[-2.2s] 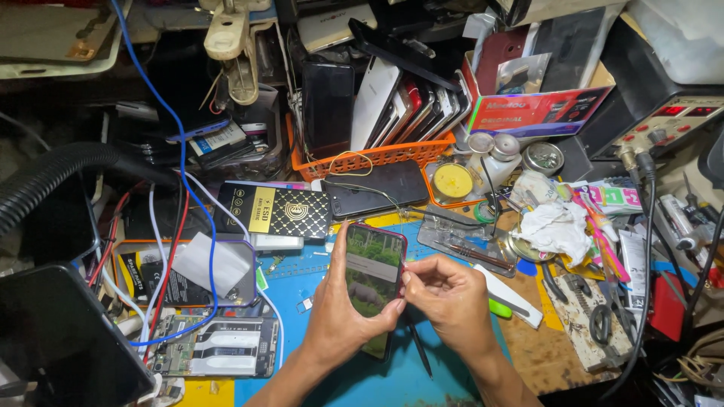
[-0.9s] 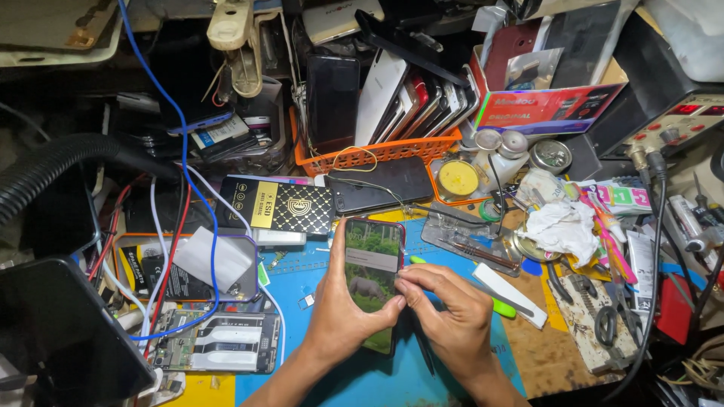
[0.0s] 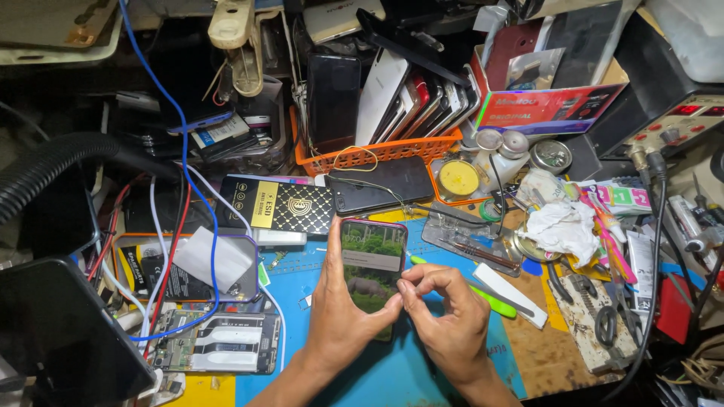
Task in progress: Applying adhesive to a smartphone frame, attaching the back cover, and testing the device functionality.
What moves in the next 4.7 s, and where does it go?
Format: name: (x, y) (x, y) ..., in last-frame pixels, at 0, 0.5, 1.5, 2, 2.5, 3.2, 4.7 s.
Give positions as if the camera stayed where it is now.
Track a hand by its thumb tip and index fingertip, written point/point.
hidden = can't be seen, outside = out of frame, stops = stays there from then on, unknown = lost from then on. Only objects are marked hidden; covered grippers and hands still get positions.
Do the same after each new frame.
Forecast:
red-edged smartphone: (371, 277) (369, 275) (350, 267) (354, 266) (368, 288) (381, 309) (384, 328)
left hand: (404, 295)/(335, 219) (401, 293)/(331, 221) (367, 261)/(311, 220) (374, 262)/(318, 222) (377, 271)/(355, 222) (397, 291)/(394, 247) (407, 312)/(417, 275)
right hand: (403, 285)/(423, 293) (404, 283)/(427, 297) (390, 339)/(406, 311) (404, 316)/(427, 329) (419, 279)/(425, 281) (439, 288)/(428, 277) (429, 320)/(420, 306)

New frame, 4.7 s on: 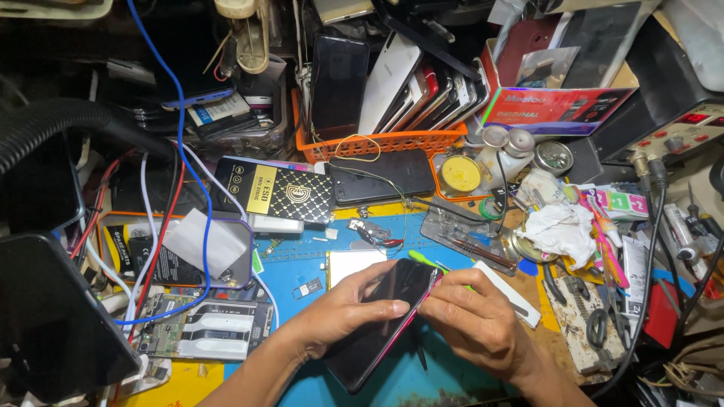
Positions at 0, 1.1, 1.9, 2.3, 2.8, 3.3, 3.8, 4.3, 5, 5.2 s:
red-edged smartphone: (382, 322) (386, 298) (382, 274) (379, 288) (374, 290) (354, 272) (346, 274) (348, 277) (356, 287) (358, 288)
left hand: (406, 307)/(417, 270) (407, 304)/(385, 231) (402, 292)/(358, 204) (387, 269)/(387, 230) (382, 259)/(377, 236) (361, 248)/(353, 228) (341, 238)/(335, 217) (345, 243)/(340, 221) (361, 251)/(356, 228) (363, 251)/(356, 228)
right hand: (428, 316)/(420, 302) (432, 294)/(424, 281) (408, 285)/(406, 244) (401, 284)/(395, 257) (391, 278)/(387, 265) (370, 290)/(378, 270) (366, 297)/(375, 280) (374, 288)/(367, 269) (381, 281)/(378, 281) (384, 269)/(381, 280)

